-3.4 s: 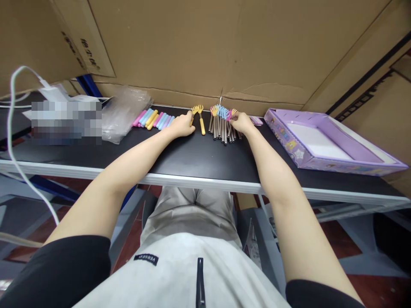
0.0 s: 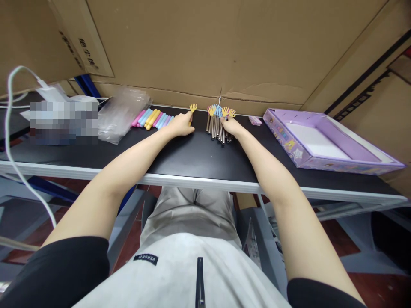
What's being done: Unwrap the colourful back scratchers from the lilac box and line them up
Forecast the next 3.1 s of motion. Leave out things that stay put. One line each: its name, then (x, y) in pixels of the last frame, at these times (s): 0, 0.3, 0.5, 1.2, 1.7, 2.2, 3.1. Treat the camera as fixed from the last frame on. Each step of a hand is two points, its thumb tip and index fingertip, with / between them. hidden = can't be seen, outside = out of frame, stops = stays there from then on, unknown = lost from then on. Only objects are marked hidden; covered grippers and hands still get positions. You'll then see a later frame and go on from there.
yellow telescopic back scratcher: (191, 116) (188, 104) (178, 98) (180, 101) (183, 103) (179, 96) (202, 104)
bunch of colourful back scratchers: hidden (210, 122) (202, 122) (188, 120) (188, 120) (188, 118) (191, 124)
left hand: (190, 130)/(192, 122) (189, 121)/(190, 111) (181, 114)/(180, 102) (179, 117)/(180, 105) (181, 119)/(183, 108) (180, 114)/(180, 102) (187, 122)/(193, 110)

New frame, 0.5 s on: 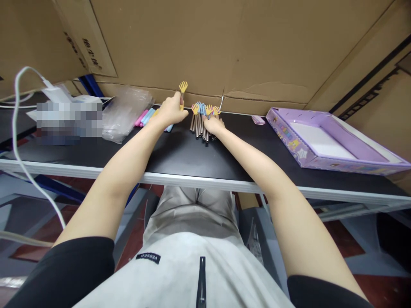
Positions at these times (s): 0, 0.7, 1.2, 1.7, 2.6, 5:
yellow telescopic back scratcher: (181, 98) (183, 101) (186, 103) (181, 96) (205, 103) (196, 112)
bunch of colourful back scratchers: (204, 121) (191, 120) (191, 120) (191, 118) (194, 124) (189, 118)
left hand: (184, 114)/(183, 102) (182, 117)/(183, 105) (184, 118)/(185, 107) (182, 114)/(183, 102) (190, 122)/(196, 110) (192, 130)/(190, 109)
right hand: (203, 115)/(210, 115) (190, 113)/(196, 113) (188, 117)/(190, 116) (180, 136)/(183, 122) (199, 101)/(199, 105) (195, 115)/(195, 113)

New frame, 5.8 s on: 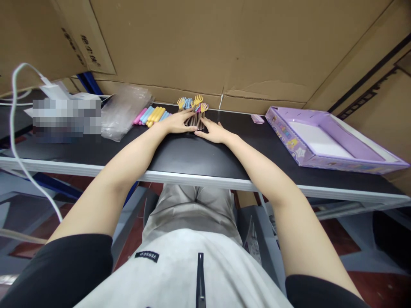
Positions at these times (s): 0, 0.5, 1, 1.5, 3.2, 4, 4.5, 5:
yellow telescopic back scratcher: (196, 110) (196, 110) (196, 111) (202, 104) (213, 114) (213, 113) (214, 112) (229, 104)
yellow handle grip: hidden hidden hidden hidden (159, 116) (159, 116) (164, 111) (192, 111)
left hand: (197, 129)/(196, 114) (194, 120)/(196, 115) (189, 118)/(195, 116) (194, 116)/(199, 113) unknown
right hand: (194, 133)/(199, 118) (195, 132)/(198, 119) (195, 132)/(199, 119) (197, 115)/(198, 109) (210, 106)/(210, 111) (211, 105)/(212, 111) (210, 105)/(212, 111) (228, 93)/(226, 102)

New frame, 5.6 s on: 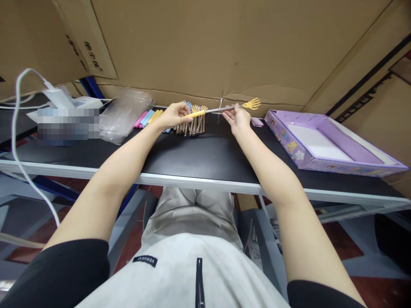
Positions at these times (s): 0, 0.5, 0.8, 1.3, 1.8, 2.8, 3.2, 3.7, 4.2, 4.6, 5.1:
yellow telescopic back scratcher: (225, 109) (224, 108) (222, 107) (225, 104) (217, 108) (222, 120) (220, 122) (219, 124) stops
yellow handle grip: (195, 115) (196, 113) (197, 110) (199, 110) (205, 113) hidden hidden hidden hidden hidden hidden
left hand: (194, 122)/(187, 116) (201, 116)/(188, 114) (202, 112)/(187, 111) (205, 111)/(189, 111) (211, 112)/(194, 115) (215, 139)/(222, 137) (215, 140)/(222, 135) (208, 136)/(209, 131) (208, 137)/(210, 132) (208, 137)/(210, 133) (209, 135)/(208, 135)
right hand: (233, 95)/(231, 105) (233, 91)/(230, 103) (233, 90)/(230, 103) (230, 88)/(230, 101) (218, 95)/(216, 109) (222, 119)/(220, 117) (220, 121)/(218, 122) (222, 125)/(222, 123) (222, 125)/(221, 122) (220, 126)/(213, 124) (219, 126)/(213, 125)

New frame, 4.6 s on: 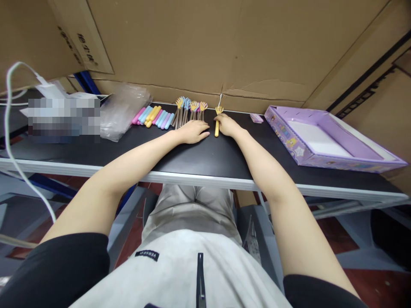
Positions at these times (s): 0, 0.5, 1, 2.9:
yellow telescopic back scratcher: (218, 121) (216, 120) (212, 102) (215, 96)
left hand: (208, 133)/(209, 129) (208, 132)/(207, 132) (202, 116)/(201, 119) (172, 105)/(167, 109)
right hand: (220, 123)/(213, 120) (218, 122)/(212, 121) (207, 112)/(199, 109) (264, 75)/(258, 91)

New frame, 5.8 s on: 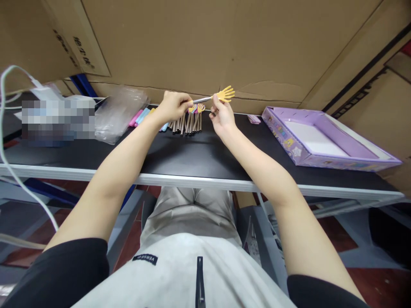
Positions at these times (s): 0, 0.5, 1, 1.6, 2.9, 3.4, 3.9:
yellow telescopic back scratcher: (205, 99) (213, 89) (215, 89) (212, 97) (212, 118) (220, 121) (225, 122)
left hand: (190, 105)/(191, 109) (159, 92)/(160, 97) (164, 95)/(165, 100) (196, 107)/(196, 112) (192, 115)/(191, 120) (190, 118)/(189, 123) (191, 118)/(190, 123)
right hand: (215, 84)/(214, 100) (265, 74)/(263, 88) (258, 70)/(249, 84) (219, 79)/(215, 96) (209, 122)/(212, 123) (218, 126)/(220, 127) (222, 126)/(225, 128)

